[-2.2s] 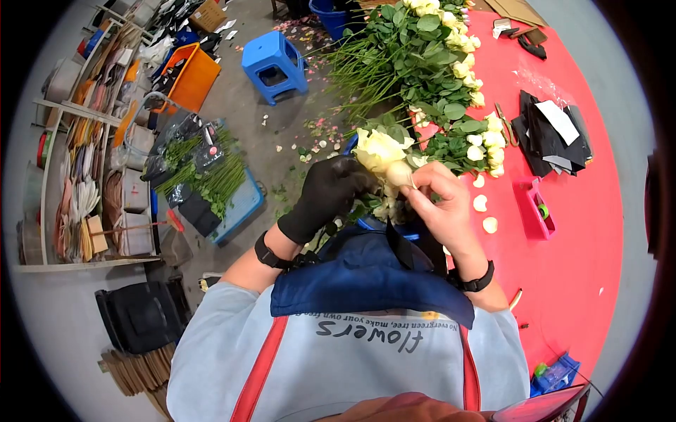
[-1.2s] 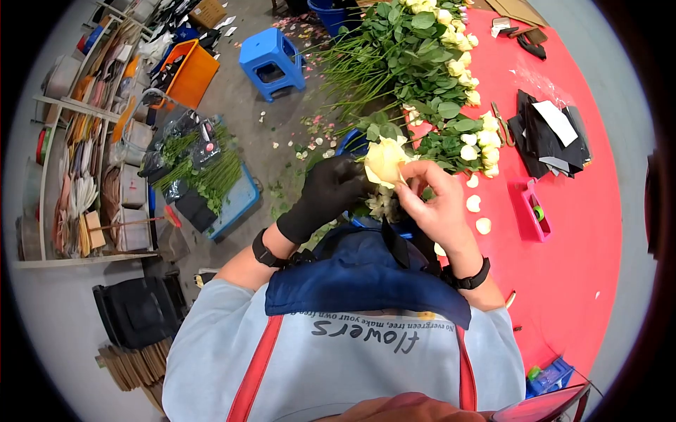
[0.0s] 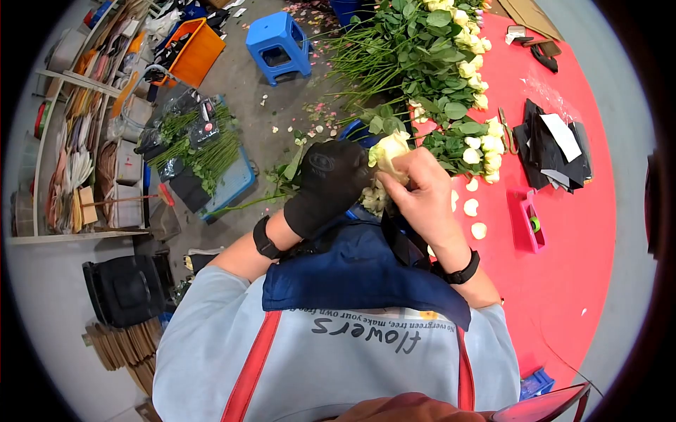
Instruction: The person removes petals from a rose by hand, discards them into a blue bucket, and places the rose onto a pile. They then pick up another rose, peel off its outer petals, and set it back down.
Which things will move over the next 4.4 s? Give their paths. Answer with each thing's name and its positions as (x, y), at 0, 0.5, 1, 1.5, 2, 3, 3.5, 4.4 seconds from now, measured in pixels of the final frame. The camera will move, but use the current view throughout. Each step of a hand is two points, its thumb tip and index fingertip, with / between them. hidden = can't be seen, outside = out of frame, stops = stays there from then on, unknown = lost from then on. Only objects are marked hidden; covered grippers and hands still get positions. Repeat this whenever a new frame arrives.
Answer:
pale yellow rose: (390, 152) (382, 141) (382, 144) (361, 143) (367, 160) (412, 101) (469, 43) hidden
left hand: (371, 171)/(360, 163) (363, 165)/(352, 155) (365, 166)/(354, 155) (347, 171)/(344, 154) (350, 179)/(348, 165) (392, 115)/(394, 115) (451, 80)/(453, 62) (451, 175)/(452, 166)
right hand: (384, 177)/(397, 169) (399, 183)/(406, 167) (385, 174)/(395, 170) (396, 188)/(402, 180) (390, 151)/(381, 151) (430, 192)/(435, 191) (449, 237)/(449, 236) (460, 238)/(460, 237)

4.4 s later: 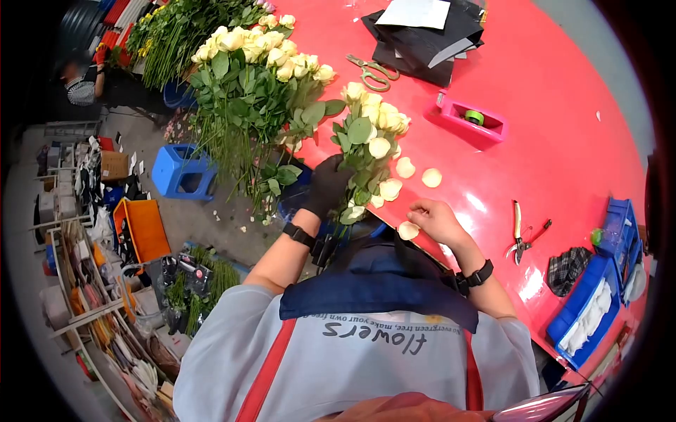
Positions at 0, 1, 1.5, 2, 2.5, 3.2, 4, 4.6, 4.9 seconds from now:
pale yellow rose: hidden (548, 183) (425, 224) (290, 222) (241, 253) (224, 266) (227, 260) (224, 262) (229, 256)
left hand: (353, 170)/(349, 160) (335, 212)/(335, 184) (361, 246)/(372, 221) (281, 254)/(289, 244) (246, 277)/(255, 271) (233, 286)/(235, 275) (233, 277)/(233, 266) (229, 282)/(235, 270) (233, 280)/(239, 269)
right hand: (410, 216)/(413, 209) (505, 195)/(490, 195) (371, 256)/(366, 248) (313, 263)/(314, 253) (254, 275)/(256, 272) (236, 277)/(233, 274) (238, 281)/(238, 278) (237, 280)/(233, 274) (243, 280)/(240, 278)

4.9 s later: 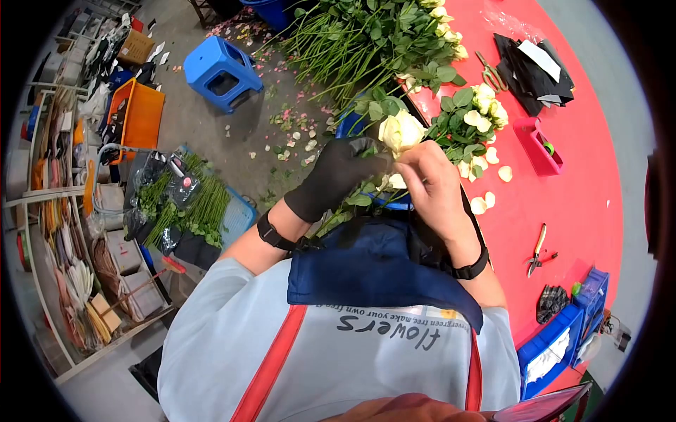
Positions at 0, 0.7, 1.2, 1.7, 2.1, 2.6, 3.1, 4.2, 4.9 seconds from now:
pale yellow rose: (401, 132) (399, 132) (383, 123) (388, 128) (383, 129) (401, 135) (383, 135) (429, 82) (431, 82)
left hand: (384, 162)/(390, 155) (379, 160)/(386, 150) (371, 153)/(379, 139) (367, 160)/(367, 141) (363, 156)/(368, 140) (376, 163)/(369, 135) (363, 170)/(370, 157) (416, 109)/(416, 111) (420, 110)/(420, 114)
right hand: (400, 167)/(404, 161) (414, 151)/(420, 148) (419, 160)/(418, 150) (400, 154)/(408, 150) (408, 159)/(409, 152) (386, 154)/(412, 115) (380, 162)/(390, 120) (447, 97)/(445, 83) (455, 90)/(461, 86)

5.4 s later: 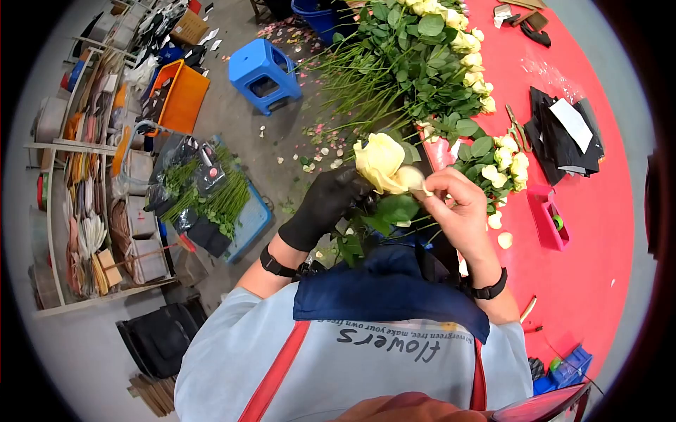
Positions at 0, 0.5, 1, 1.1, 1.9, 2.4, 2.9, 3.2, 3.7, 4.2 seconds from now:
pale yellow rose: (380, 160) (375, 174) (371, 177) (370, 171) (371, 180) (360, 170) (365, 173) (381, 172) (384, 182) (372, 165)
left hand: (361, 188)/(370, 183) (356, 200)/(363, 188) (354, 193)/(362, 185) (351, 191)/(360, 190) (353, 206)/(361, 199) (348, 204)/(352, 197) (351, 193)/(362, 193) (360, 199)/(367, 196) (361, 200)/(372, 203) (352, 195)/(353, 187)
right hand: (419, 196)/(423, 189) (385, 194)/(390, 188) (378, 209)/(381, 205) (385, 212)/(387, 206) (385, 214)/(386, 210) (381, 218)/(383, 206) (392, 218)/(390, 199) (403, 189)/(404, 183) (400, 211)/(402, 204) (418, 208)/(419, 199)

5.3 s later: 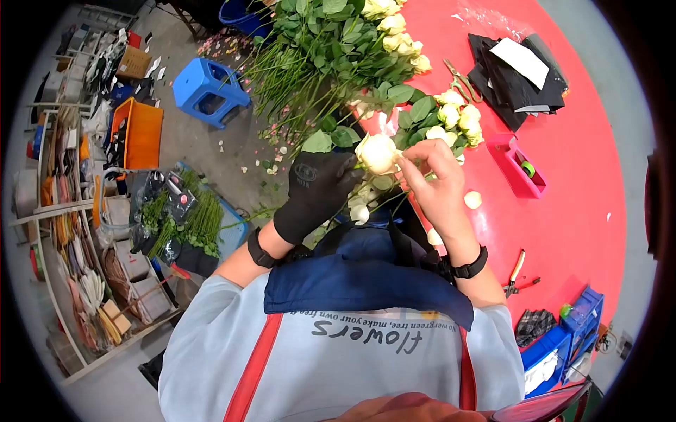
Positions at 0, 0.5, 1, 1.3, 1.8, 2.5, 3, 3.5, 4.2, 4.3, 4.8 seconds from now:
pale yellow rose: (377, 154) (373, 155) (366, 158) (367, 134) (381, 14) (411, 13) hidden hidden hidden hidden hidden
pale yellow rose: hidden hidden hidden hidden hidden (493, 144) (416, 131) (322, 156) (291, 199) (293, 200) (282, 176)
left hand: (354, 177)/(352, 159) (353, 177)/(350, 157) (348, 179)/(343, 175) (352, 160)/(343, 155) (383, 41)/(370, 36) (390, 79)/(387, 65) (404, 164)/(400, 157) (319, 195)/(324, 184) (285, 222)/(291, 217) (285, 222)/(291, 217) (267, 201)/(279, 207)
right hand: (400, 164)/(406, 158) (391, 177)/(394, 168) (395, 179)/(393, 174) (402, 201)/(405, 189) (440, 191)/(441, 189) (466, 158)/(463, 163) (395, 180)/(400, 175) (354, 172)/(352, 158) (313, 230)/(311, 219) (312, 235)/(309, 225) (334, 228)/(334, 215)

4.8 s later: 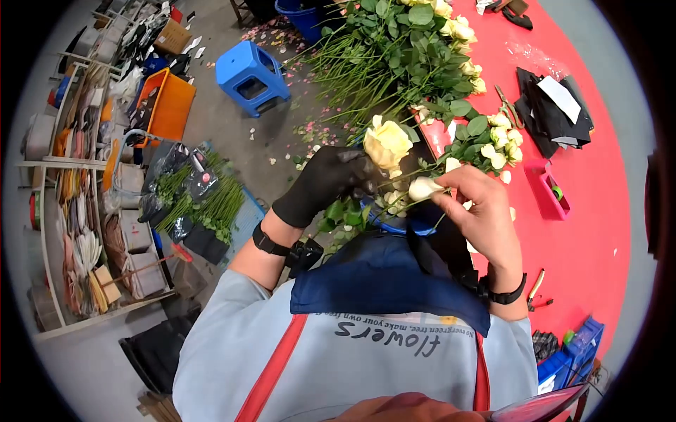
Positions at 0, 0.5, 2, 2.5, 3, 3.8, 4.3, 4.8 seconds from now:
pale yellow rose: (387, 145) (382, 151) (357, 146) (364, 153) (369, 160) (374, 172) (380, 175) (382, 174)
left hand: (367, 166)/(373, 175) (372, 170)/(373, 180) (339, 161)/(351, 175) (344, 183)/(358, 179) (354, 181)/(361, 185) (355, 190)/(364, 188) (356, 197)/(363, 191) (360, 192)/(363, 189)
right hand: (440, 198)/(442, 185) (407, 157)/(409, 148) (386, 178)/(387, 161) (384, 180)/(388, 172) (384, 170)/(391, 163) (376, 196)/(382, 189) (410, 207)/(411, 199) (388, 198)/(398, 196)

